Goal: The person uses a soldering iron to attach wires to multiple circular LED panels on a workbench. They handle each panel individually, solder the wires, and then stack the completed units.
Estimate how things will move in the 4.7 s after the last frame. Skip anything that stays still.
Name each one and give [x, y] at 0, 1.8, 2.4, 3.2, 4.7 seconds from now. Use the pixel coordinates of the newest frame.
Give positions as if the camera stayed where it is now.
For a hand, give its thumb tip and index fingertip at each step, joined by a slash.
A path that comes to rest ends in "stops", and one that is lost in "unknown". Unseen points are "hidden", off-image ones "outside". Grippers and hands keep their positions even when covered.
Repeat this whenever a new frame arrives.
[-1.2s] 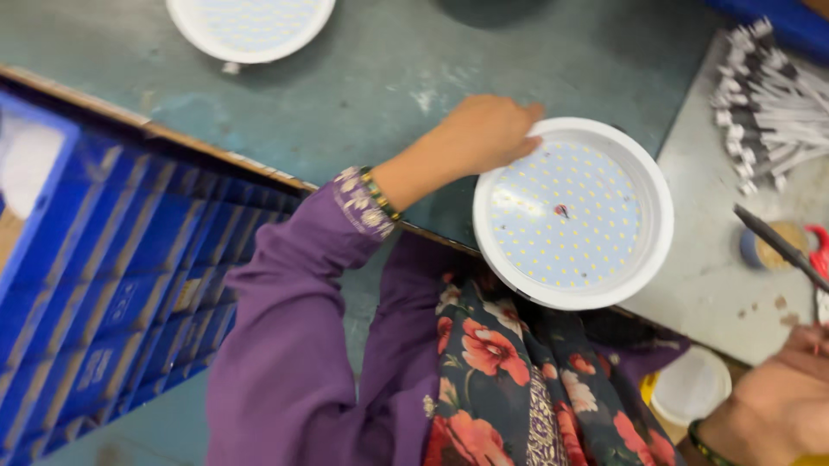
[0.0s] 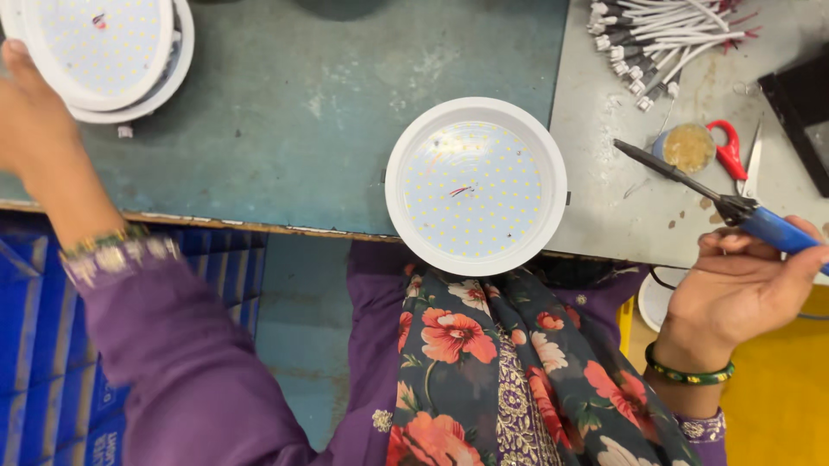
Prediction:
blue soldering iron: [749, 216] [620, 151] [630, 146] stops
blue zigzag cloth: hidden hidden [400, 134] [410, 109] [321, 70]
round white LED panel: [475, 186] [492, 184] [489, 185] [488, 174] [477, 168]
right hand: [823, 261]/[778, 229] [674, 180]/[639, 159] [683, 170]/[651, 160] [690, 159]/[652, 152] [679, 165]/[643, 160]

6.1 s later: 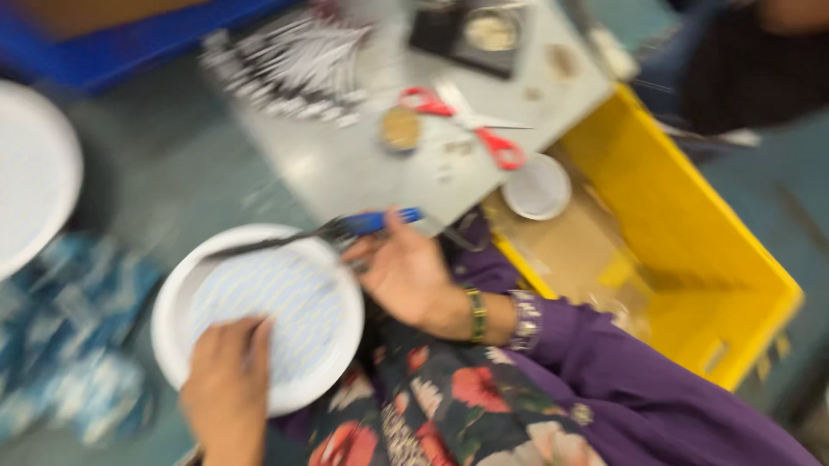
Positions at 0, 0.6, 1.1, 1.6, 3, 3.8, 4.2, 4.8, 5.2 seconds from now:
blue soldering iron: [339, 229] [351, 209] [351, 209] [381, 220] [429, 255] [380, 282] [373, 286] [358, 288] [375, 278]
round white LED panel: [259, 320] [279, 304] [269, 312] [261, 273] [281, 284] stops
left hand: [264, 332]/[254, 334] [279, 330]/[268, 328] [266, 321]/[260, 325] [266, 286]/[255, 284] [287, 308]/[278, 299] [284, 308]/[277, 297] [284, 310]/[276, 296] [286, 311]/[278, 298] [288, 301]/[275, 298]
right hand: [393, 204]/[357, 222] [402, 194]/[366, 212] [392, 192]/[372, 219] [426, 202]/[398, 221] [485, 265]/[474, 236] [412, 298]/[414, 261] [399, 300]/[404, 265] [379, 306]/[387, 268] [406, 294]/[410, 252]

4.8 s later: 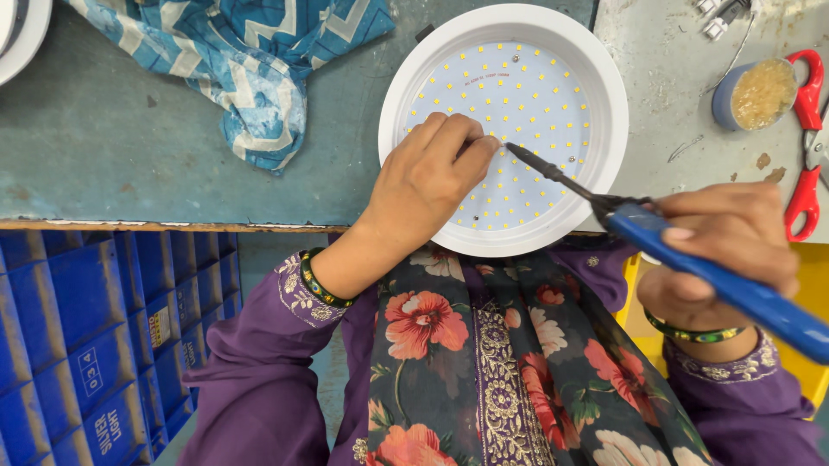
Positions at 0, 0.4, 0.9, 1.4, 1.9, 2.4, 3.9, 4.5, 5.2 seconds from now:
blue soldering iron: [635, 223] [643, 221] [639, 221] [640, 221] [632, 226] [764, 213] [789, 191] [776, 194] [706, 221]
left hand: [477, 163]/[489, 144] [489, 155]/[490, 142] [485, 151]/[488, 142] [486, 151]/[489, 143] [486, 152]/[491, 143] [496, 150]/[492, 138] [477, 127]/[478, 113] [483, 148]/[487, 136] [471, 148]/[475, 138]
right hand: [674, 273]/[696, 230] [705, 281]/[717, 229] [695, 279]/[708, 227] [698, 278]/[707, 228] [685, 279]/[699, 233] outside/[783, 246] outside/[817, 215] outside/[811, 219] [818, 299]/[776, 231]

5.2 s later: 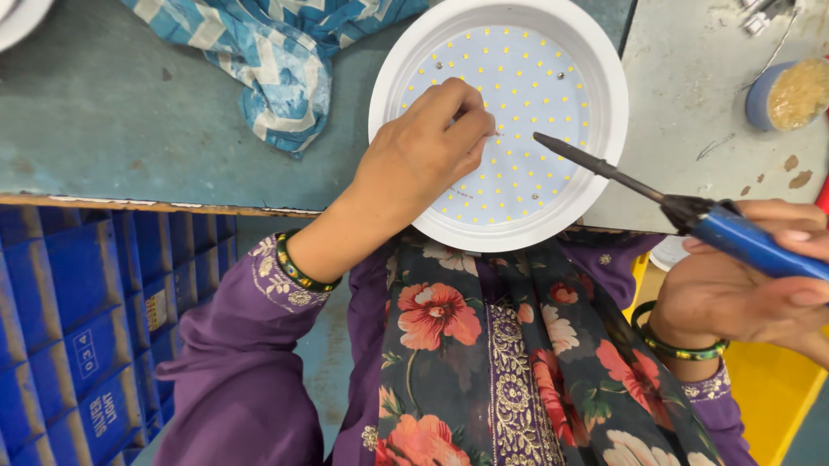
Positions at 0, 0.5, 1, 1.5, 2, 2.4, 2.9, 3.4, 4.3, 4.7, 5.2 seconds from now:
blue soldering iron: [706, 221] [652, 215] [650, 213] [646, 217] [656, 223] [741, 218] [777, 168] [804, 129] outside outside [821, 171]
blue zigzag cloth: [272, 45] [272, 45] [272, 45] [272, 45] [272, 45] [272, 45] [272, 45] [272, 45] [274, 33] outside outside
round white LED panel: [499, 123] [499, 127] [497, 127] [499, 126] [503, 128] [495, 123] [476, 79] outside outside stops
round white LED panel: hidden hidden hidden hidden hidden hidden outside outside outside outside [511, 87]
left hand: [478, 141]/[483, 130] [480, 143]/[487, 129] [481, 146]/[485, 133] [484, 150]/[487, 133] [487, 150]/[488, 135] [482, 170]/[489, 134] [396, 238]/[414, 232] outside [378, 136]/[353, 34] outside [454, 202]/[457, 185]
right hand: [815, 298]/[774, 234] [730, 274]/[734, 222] [727, 274]/[734, 224] [715, 282]/[724, 234] [738, 296]/[734, 240] outside/[768, 248] [824, 202]/[740, 191] outside/[806, 227] outside/[813, 221] outside outside

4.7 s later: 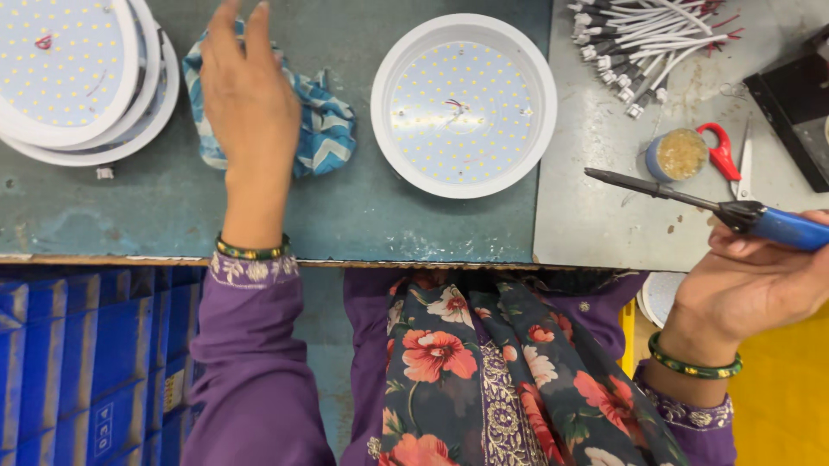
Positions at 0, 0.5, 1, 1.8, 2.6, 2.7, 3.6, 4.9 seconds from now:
blue soldering iron: [749, 217] [732, 211] [679, 172] [680, 182] [677, 182] [674, 176] [672, 176] [616, 142]
blue zigzag cloth: [291, 114] [265, 102] stops
round white LED panel: [464, 106] [466, 157] [456, 157] [467, 168] [455, 168] [455, 164] [460, 168] [465, 178]
left hand: [280, 71]/[275, 29] [446, 248]/[448, 236] [446, 166]/[459, 154] [446, 156]/[451, 154] [443, 170]/[445, 158] [437, 169]/[444, 159] [455, 181]/[451, 171] [457, 178]/[458, 167]
right hand: outside/[780, 239] outside/[780, 229] [758, 198]/[717, 176] [751, 209]/[716, 193] [744, 213]/[705, 192] [743, 210]/[705, 189] [739, 201]/[705, 186] [681, 170]/[623, 174]

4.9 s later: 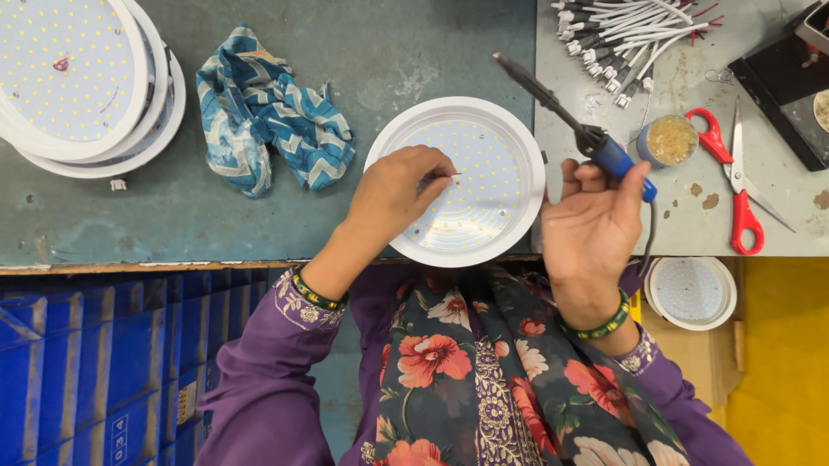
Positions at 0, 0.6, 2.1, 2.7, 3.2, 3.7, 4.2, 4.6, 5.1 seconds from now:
blue soldering iron: [596, 142] [635, 184] [597, 238] [591, 233] [634, 231] [606, 173] [624, 168] [639, 206] [604, 229]
left hand: [448, 182]/[448, 171] [458, 196]/[453, 188] [462, 201]/[462, 185] [462, 208]/[462, 191] [463, 196]/[459, 187] [456, 193]/[456, 184] [454, 197]/[458, 188] [453, 205]/[457, 193] [443, 209]/[446, 196]
right hand: [658, 166]/[604, 172] [703, 205]/[662, 182] [654, 268]/[649, 241] [644, 263]/[640, 237] [706, 261]/[680, 242] [665, 204]/[617, 196] [676, 192]/[636, 208] [705, 234]/[663, 221] [668, 250]/[645, 229]

